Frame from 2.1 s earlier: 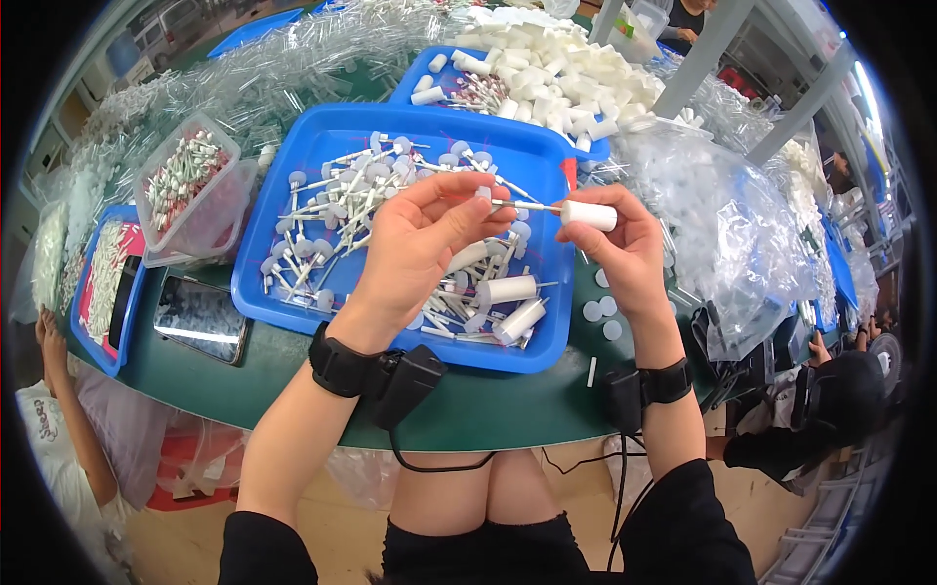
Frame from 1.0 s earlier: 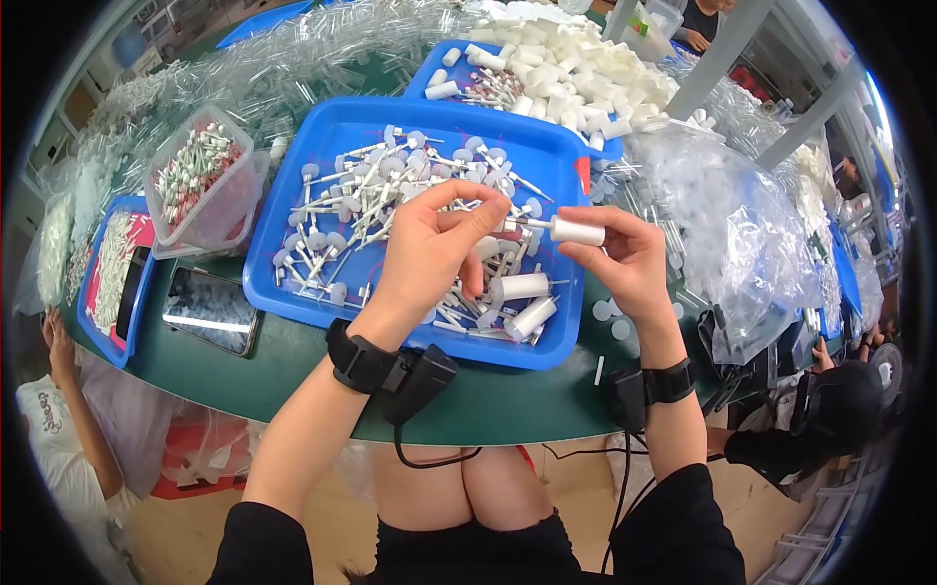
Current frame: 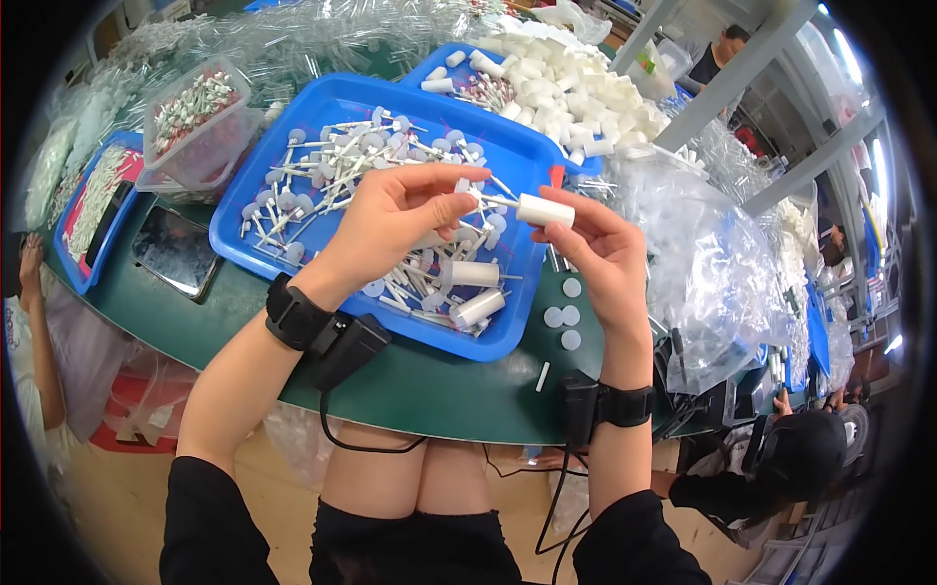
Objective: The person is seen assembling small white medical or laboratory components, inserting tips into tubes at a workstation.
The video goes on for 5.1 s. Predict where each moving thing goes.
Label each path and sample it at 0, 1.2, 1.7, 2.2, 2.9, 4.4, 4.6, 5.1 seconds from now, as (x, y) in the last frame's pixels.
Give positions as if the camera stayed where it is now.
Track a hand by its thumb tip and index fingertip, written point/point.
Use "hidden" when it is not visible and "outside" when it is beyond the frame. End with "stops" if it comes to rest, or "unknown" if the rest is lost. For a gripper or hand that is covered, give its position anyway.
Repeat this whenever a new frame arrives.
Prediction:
white foam cylinder: (546, 212) (557, 235) (540, 235) (543, 220) (517, 215) (512, 220) (507, 233) (532, 237)
thin white stem with grey cap: (498, 199) (548, 234) (532, 233) (532, 217) (510, 213) (495, 216) (487, 224) (508, 231)
clear plastic tube: hidden hidden hidden hidden (615, 205) (559, 226) (544, 241) (543, 240)
left hand: (464, 200)/(482, 170) (428, 282)/(317, 99) (390, 220)/(295, 62) (522, 232)/(525, 185) (495, 219)/(505, 193) (490, 219)/(493, 207) (486, 225)/(490, 210) (489, 241)/(504, 212)
right hand: (548, 233)/(545, 192) (555, 254)/(558, 218) (543, 260)/(546, 221) (547, 238)/(537, 205) (618, 220)/(613, 190) (543, 246)/(550, 216) (534, 257)/(536, 230) (533, 254)/(542, 217)

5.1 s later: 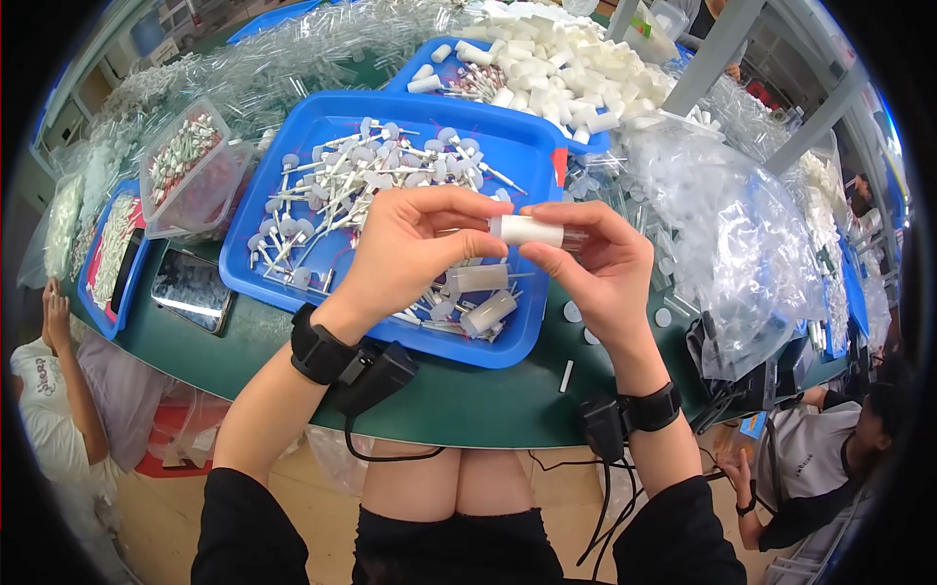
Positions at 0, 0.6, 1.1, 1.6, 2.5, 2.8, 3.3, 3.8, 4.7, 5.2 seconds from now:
white foam cylinder: (533, 231) (537, 233) (536, 234) (529, 238) (537, 229) (538, 232) (538, 241) (534, 245) (595, 241) (568, 248)
thin white stem with grey cap: (505, 228) (512, 231) (508, 230) (503, 232) (510, 221) (509, 223) (507, 233) (501, 237) (601, 223) (576, 227)
clear plastic tube: (545, 233) (543, 235) (541, 235) (534, 239) (542, 230) (542, 234) (542, 242) (539, 247) (594, 245) (567, 252)
left hand: (488, 241)/(500, 208) (493, 241)/(503, 215) (491, 241)/(501, 212) (488, 244)/(502, 205) (480, 211)/(505, 199) (496, 236)/(505, 201) (486, 249)/(500, 220) (493, 258)/(497, 219) (481, 210)/(492, 165) (478, 213)/(499, 190)
right hand: (535, 249)/(541, 208) (537, 246)/(539, 218) (537, 253)/(542, 223) (533, 250)/(538, 224) (530, 250)/(543, 212) (529, 246)/(543, 211) (522, 255)/(533, 219) (526, 256)/(533, 222) (614, 197)/(603, 262) (604, 196)/(569, 250)

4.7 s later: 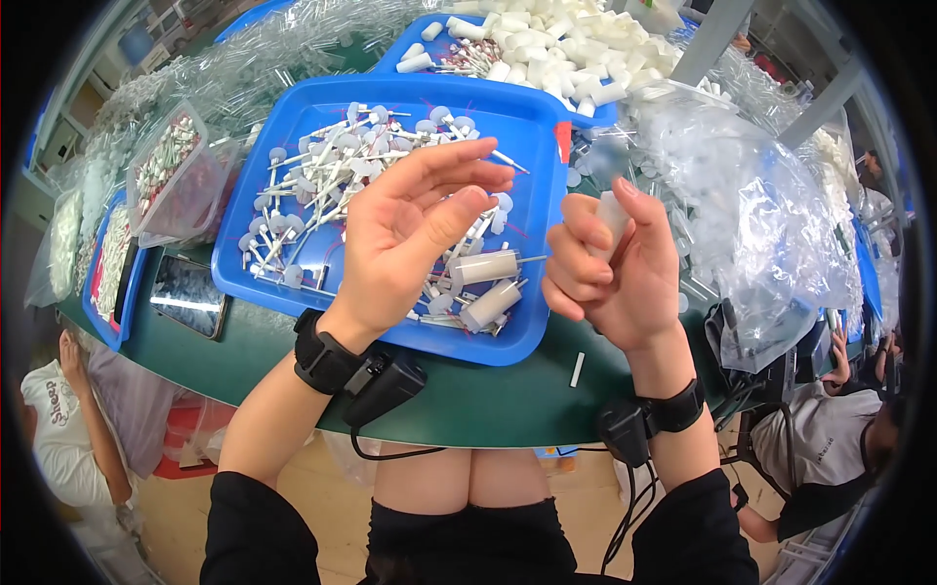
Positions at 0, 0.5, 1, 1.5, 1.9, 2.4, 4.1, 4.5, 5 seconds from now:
white foam cylinder: (608, 224) (577, 233) (559, 241) (543, 266) (549, 271) (541, 261) (493, 275) stops
thin white stem with grey cap: (613, 203) (584, 209) (565, 217) (532, 237) (542, 242) (527, 235) (470, 291) stops
clear plastic tube: (606, 228) (576, 237) (557, 246) (545, 272) (551, 275) (544, 267) (493, 275) stops
left hand: (476, 195)/(488, 143) (474, 198)/(497, 171) (493, 218)/(507, 187) (509, 247)/(540, 215) (515, 257)/(540, 223) (518, 263)/(544, 221) (421, 158)/(439, 140) (431, 159)/(452, 150) (445, 136)/(446, 122)
right hand: (628, 175)/(617, 248) (616, 173)/(579, 236) (590, 190)/(550, 247) (576, 184)/(506, 283) (563, 196)/(558, 299) (559, 200)/(527, 297) (833, 503)/(851, 469) (635, 170)/(636, 158) (606, 231)/(602, 208)

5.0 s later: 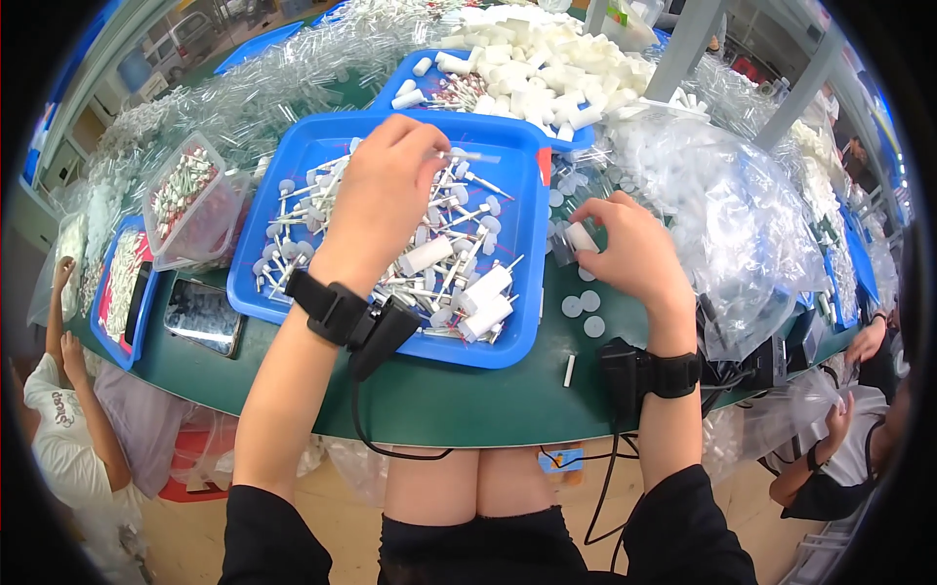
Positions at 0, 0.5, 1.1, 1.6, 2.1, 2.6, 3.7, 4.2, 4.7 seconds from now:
white foam cylinder: (581, 240) (558, 205) (532, 211) (526, 218) (507, 205) (475, 212) (480, 219) (480, 224) (506, 222)
thin white stem with grey cap: (466, 155) (489, 215) (486, 210) (496, 217) (497, 204) (463, 212) (465, 219) (464, 227) (487, 222)
clear plastic tube: hidden hidden hidden hidden hidden (587, 206) (544, 222) (525, 227) (519, 222)
left hand: (441, 167)/(443, 155) (463, 222)/(468, 197) (467, 227)/(471, 194) (471, 236)/(477, 200) (481, 233)/(482, 191) (472, 226)/(471, 195) (473, 221)/(474, 205) (474, 237)/(480, 219) (476, 239)/(480, 211)
right hand: (590, 244)/(586, 224) (561, 225)/(557, 191) (534, 234)/(532, 201) (537, 230)/(531, 201) (577, 184)/(578, 174) (582, 223)/(606, 221) (527, 241)/(519, 197) (519, 250)/(508, 211) (517, 235)/(510, 200)

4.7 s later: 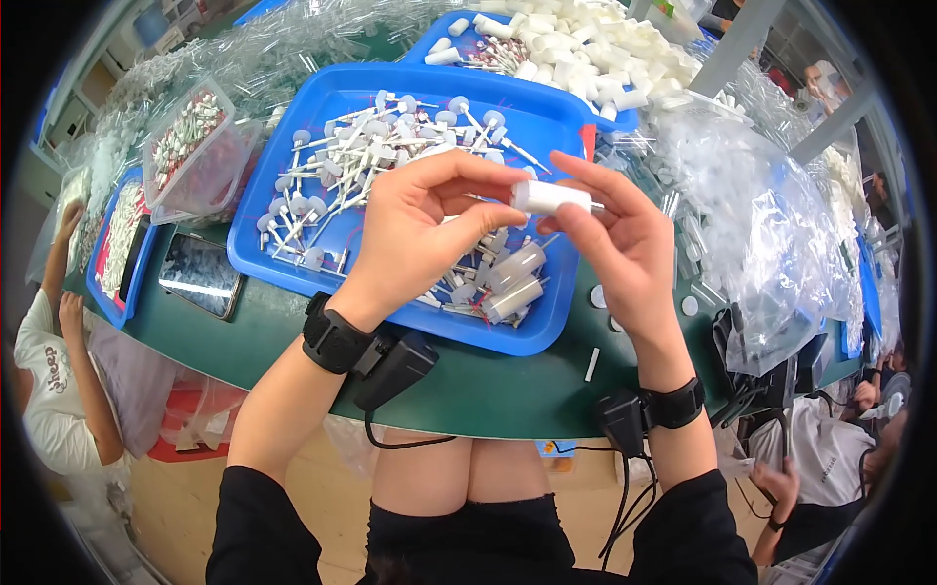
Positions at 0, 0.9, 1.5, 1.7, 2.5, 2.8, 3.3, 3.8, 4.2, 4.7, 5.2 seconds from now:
white foam cylinder: (558, 199) (559, 209) (562, 222) (555, 222) (624, 218) (623, 226) (625, 229) (603, 237) (618, 240) (499, 208) (499, 206)
thin white stem with grey cap: (529, 196) (527, 198) (530, 210) (525, 208) (630, 203) (631, 211) (633, 213) (610, 219) (629, 225) (475, 200) (474, 199)
clear plastic tube: (564, 200) (563, 211) (567, 223) (558, 223) (622, 221) (622, 229) (624, 232) (601, 240) (617, 243) (502, 210) (502, 206)
left hand: (514, 213)/(522, 183) (516, 218)/(525, 175) (501, 224)/(524, 196) (510, 225)/(525, 172) (507, 185)/(527, 177) (500, 181)/(530, 176) (507, 188)/(534, 184) (513, 196)/(530, 192) (499, 186)/(508, 181) (460, 192)/(457, 182) (463, 160)/(480, 148)
right hand: (561, 215)/(556, 175) (555, 228)/(563, 183) (550, 233)/(551, 191) (542, 240)/(545, 208) (646, 184)/(630, 247) (637, 184)/(633, 257) (642, 185)/(632, 258) (618, 175)/(607, 259) (632, 172)/(629, 261) (545, 232)/(527, 195) (633, 161)/(624, 150)

